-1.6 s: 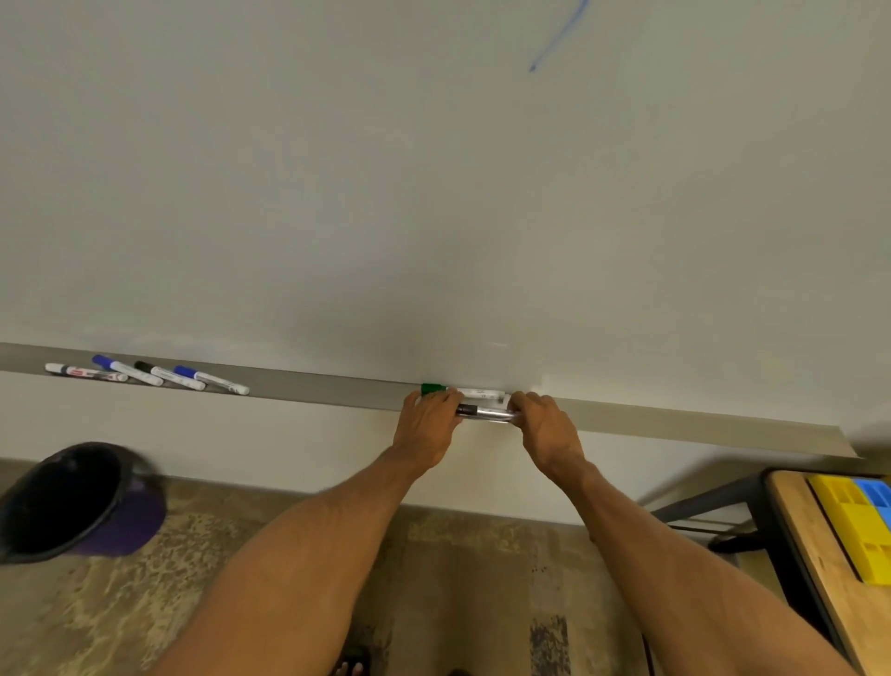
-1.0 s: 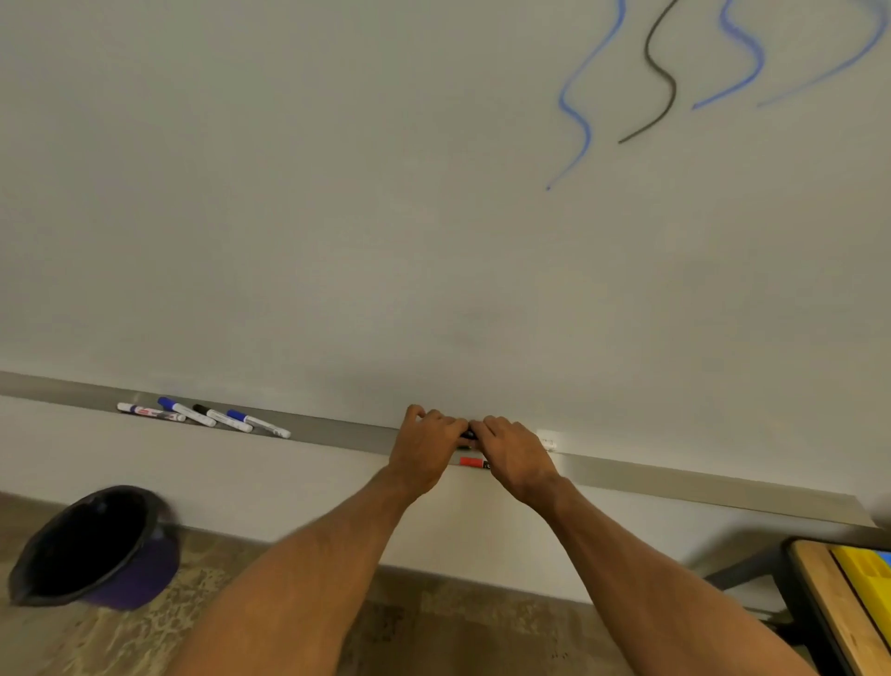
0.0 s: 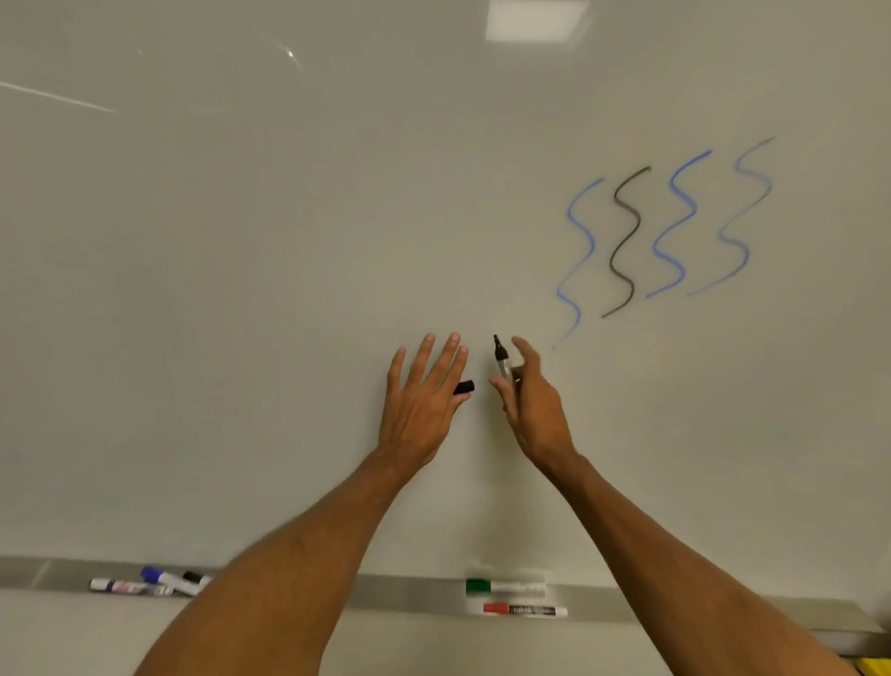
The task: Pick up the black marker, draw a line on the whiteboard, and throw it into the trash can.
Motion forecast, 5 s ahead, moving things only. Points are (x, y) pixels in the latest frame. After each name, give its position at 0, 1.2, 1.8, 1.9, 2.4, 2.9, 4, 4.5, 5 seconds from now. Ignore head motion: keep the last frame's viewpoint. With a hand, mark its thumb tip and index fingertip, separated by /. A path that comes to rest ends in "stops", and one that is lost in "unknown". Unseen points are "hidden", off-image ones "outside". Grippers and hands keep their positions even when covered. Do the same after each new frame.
black marker: (507, 371) (529, 261) (544, 349) (524, 369) (488, 385) (465, 479) (456, 543) (421, 558) (343, 581)
black marker cap: (464, 387) (471, 214) (472, 214) (474, 214) (444, 335) (416, 468) hidden hidden hidden
left hand: (464, 382)/(456, 341) (472, 214)/(458, 167) (470, 217)/(460, 173) (469, 219)/(461, 174) (435, 345)/(434, 308) (404, 490)/(411, 447) (429, 565)/(425, 557) (392, 586)/(387, 575) (316, 604)/(318, 586)
right hand: (499, 363)/(507, 337) (512, 242)/(518, 226) (533, 331)/(536, 320) (515, 350)/(516, 336) (489, 400)/(472, 382) (465, 485)/(457, 467) (458, 550)/(440, 541) (423, 562)/(401, 554) (344, 581)/(327, 567)

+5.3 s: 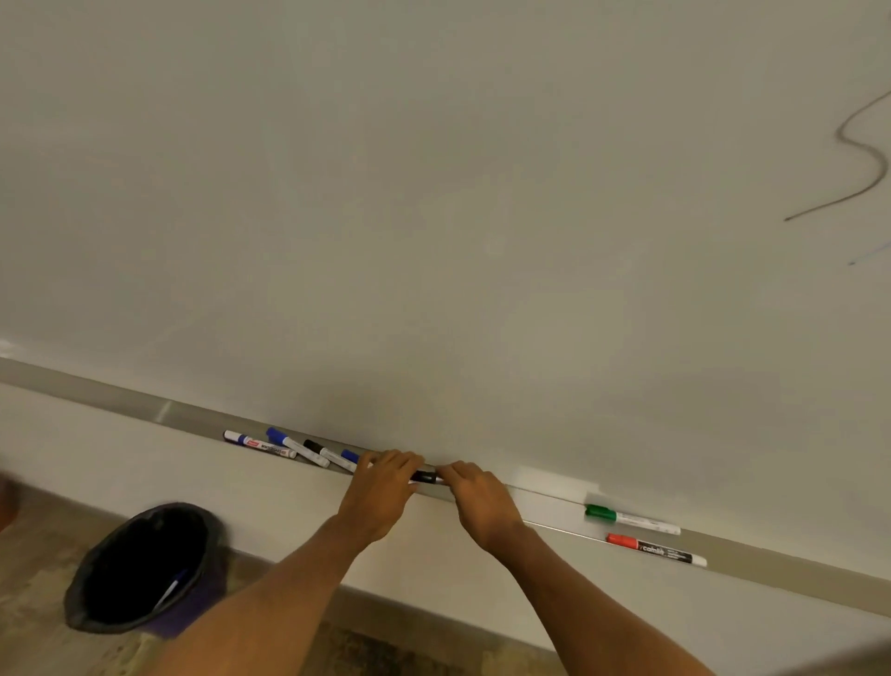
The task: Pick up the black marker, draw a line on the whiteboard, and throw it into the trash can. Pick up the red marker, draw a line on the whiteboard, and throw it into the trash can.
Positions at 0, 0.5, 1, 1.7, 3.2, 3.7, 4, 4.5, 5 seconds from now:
black marker: (436, 478) (406, 479) stops
red marker: (656, 549) (656, 549) (656, 549) (656, 549) (660, 526) (674, 497) (697, 459) (801, 196) outside
red marker cap: hidden hidden hidden hidden hidden hidden (616, 445) (690, 198) outside
left hand: (412, 515)/(419, 479) (404, 478)/(401, 445) (435, 498)/(434, 459) (593, 544)/(572, 498) (638, 526)/(633, 525) (615, 510)/(626, 500) (610, 462)/(611, 443) (689, 196)/(694, 138) (740, 10)/outside
right hand: (467, 492)/(439, 465) (426, 490)/(410, 456) (437, 493)/(446, 464) (628, 549)/(608, 502) (652, 541)/(636, 519) (643, 498)/(633, 472) (667, 452)/(661, 427) (789, 199)/(777, 173) outside

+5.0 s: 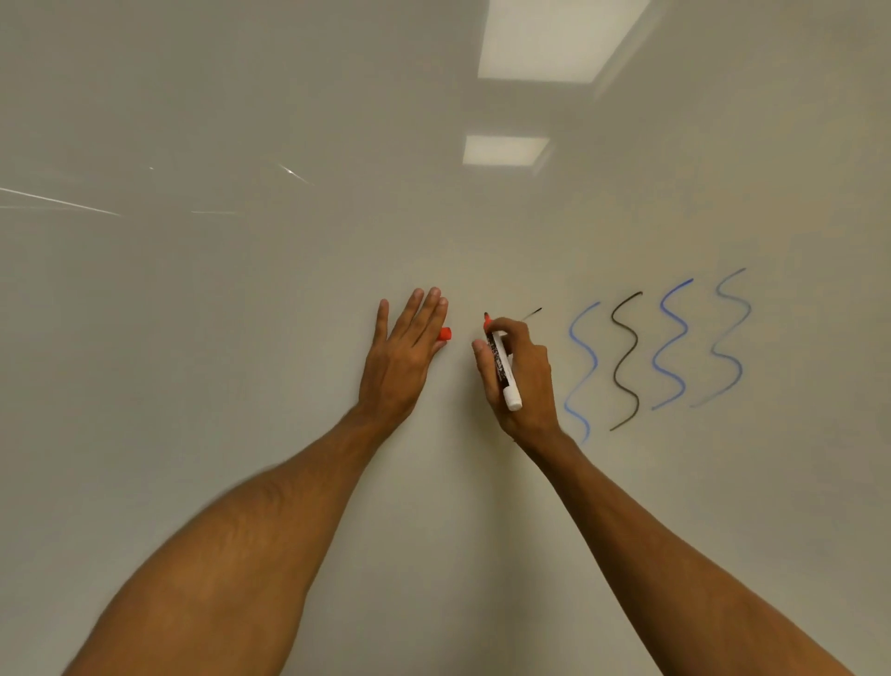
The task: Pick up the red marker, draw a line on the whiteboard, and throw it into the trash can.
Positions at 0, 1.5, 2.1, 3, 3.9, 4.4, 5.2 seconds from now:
red marker: (503, 364) (467, 531) (443, 648) outside outside outside outside
red marker cap: (444, 334) (432, 417) (379, 649) hidden hidden hidden hidden
left hand: (437, 339)/(435, 297) (418, 430)/(421, 396) outside/(376, 639) outside outside outside outside
right hand: (474, 340)/(488, 327) (462, 540)/(450, 509) (439, 652)/(430, 640) outside outside outside outside

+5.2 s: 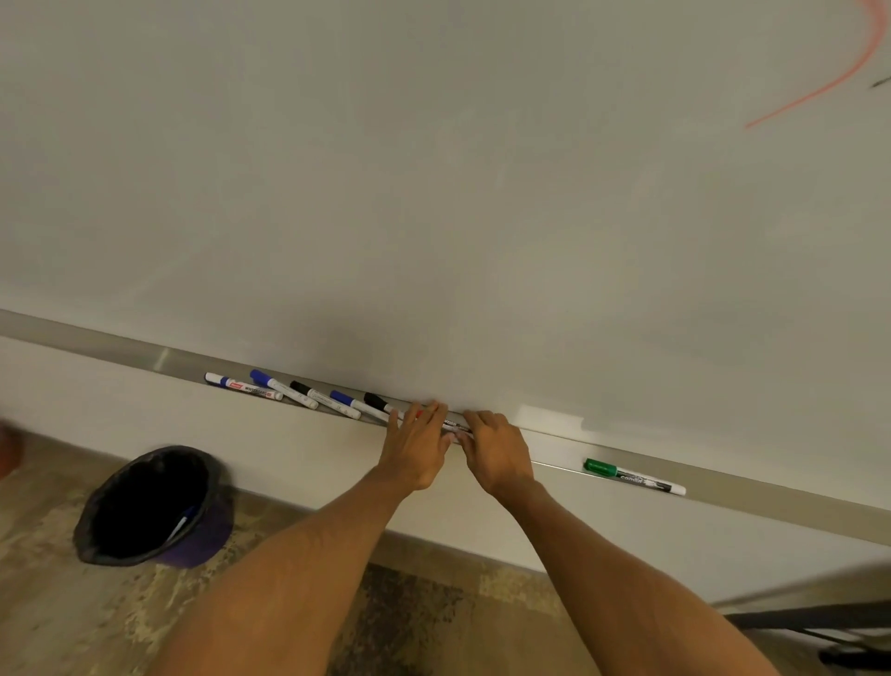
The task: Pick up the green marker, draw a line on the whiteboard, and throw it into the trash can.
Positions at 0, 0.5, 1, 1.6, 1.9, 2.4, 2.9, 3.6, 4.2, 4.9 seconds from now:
green marker: (635, 477) (635, 477) (635, 477) (622, 469) (626, 446) (694, 390) (811, 77) outside (830, 2) (671, 207)
green marker cap: hidden hidden hidden hidden hidden (596, 375) (673, 126) outside outside (664, 11)
left hand: (451, 430)/(443, 399) (524, 457)/(512, 419) (591, 475)/(578, 439) (596, 467)/(592, 448) (591, 440)/(582, 440) (592, 380)/(580, 375) (688, 108)/(664, 87) outside outside (624, 59)/outside
right hand: (458, 430)/(463, 421) (533, 459)/(545, 435) (597, 468)/(606, 440) (610, 466)/(595, 452) (609, 446)/(602, 442) (645, 365)/(640, 335) (777, 92)/(780, 35) outside outside (635, 233)/(647, 168)

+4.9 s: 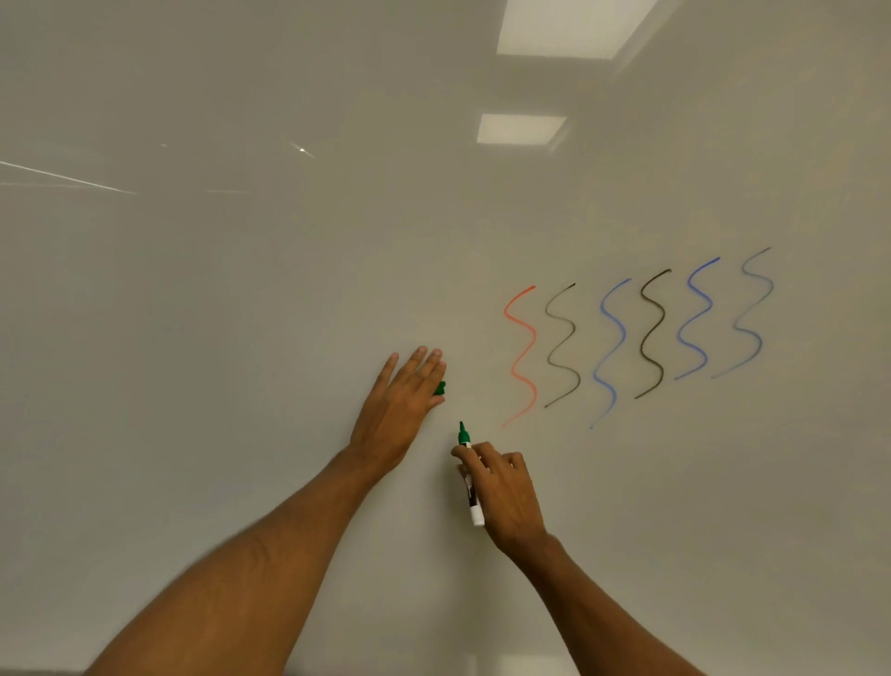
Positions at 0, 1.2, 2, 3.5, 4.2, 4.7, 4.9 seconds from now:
green marker: (471, 477) (376, 623) outside outside outside outside hidden
green marker cap: (440, 389) (304, 637) hidden hidden hidden hidden hidden
left hand: (428, 407)/(432, 369) (305, 639)/(299, 627) outside outside outside outside outside
right hand: (461, 491)/(454, 456) (370, 634)/(354, 615) outside outside outside outside outside

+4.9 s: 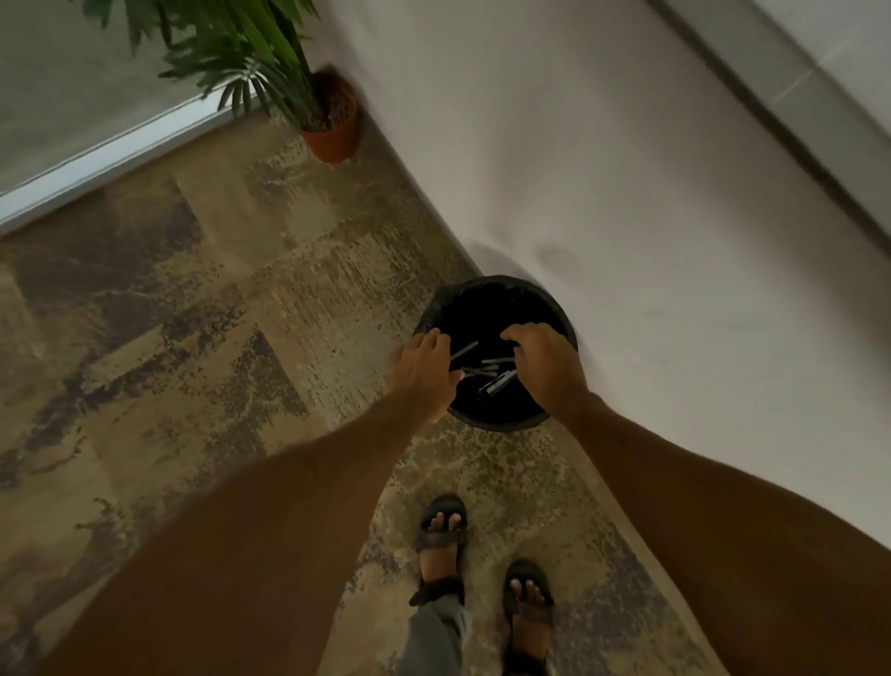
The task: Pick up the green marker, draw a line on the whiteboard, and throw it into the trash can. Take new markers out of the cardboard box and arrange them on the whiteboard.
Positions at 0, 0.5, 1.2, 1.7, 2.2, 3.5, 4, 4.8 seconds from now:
left hand: (460, 365)/(444, 329) (510, 334)/(487, 270) unknown
right hand: (520, 346)/(506, 327) (549, 339)/(572, 281) unknown

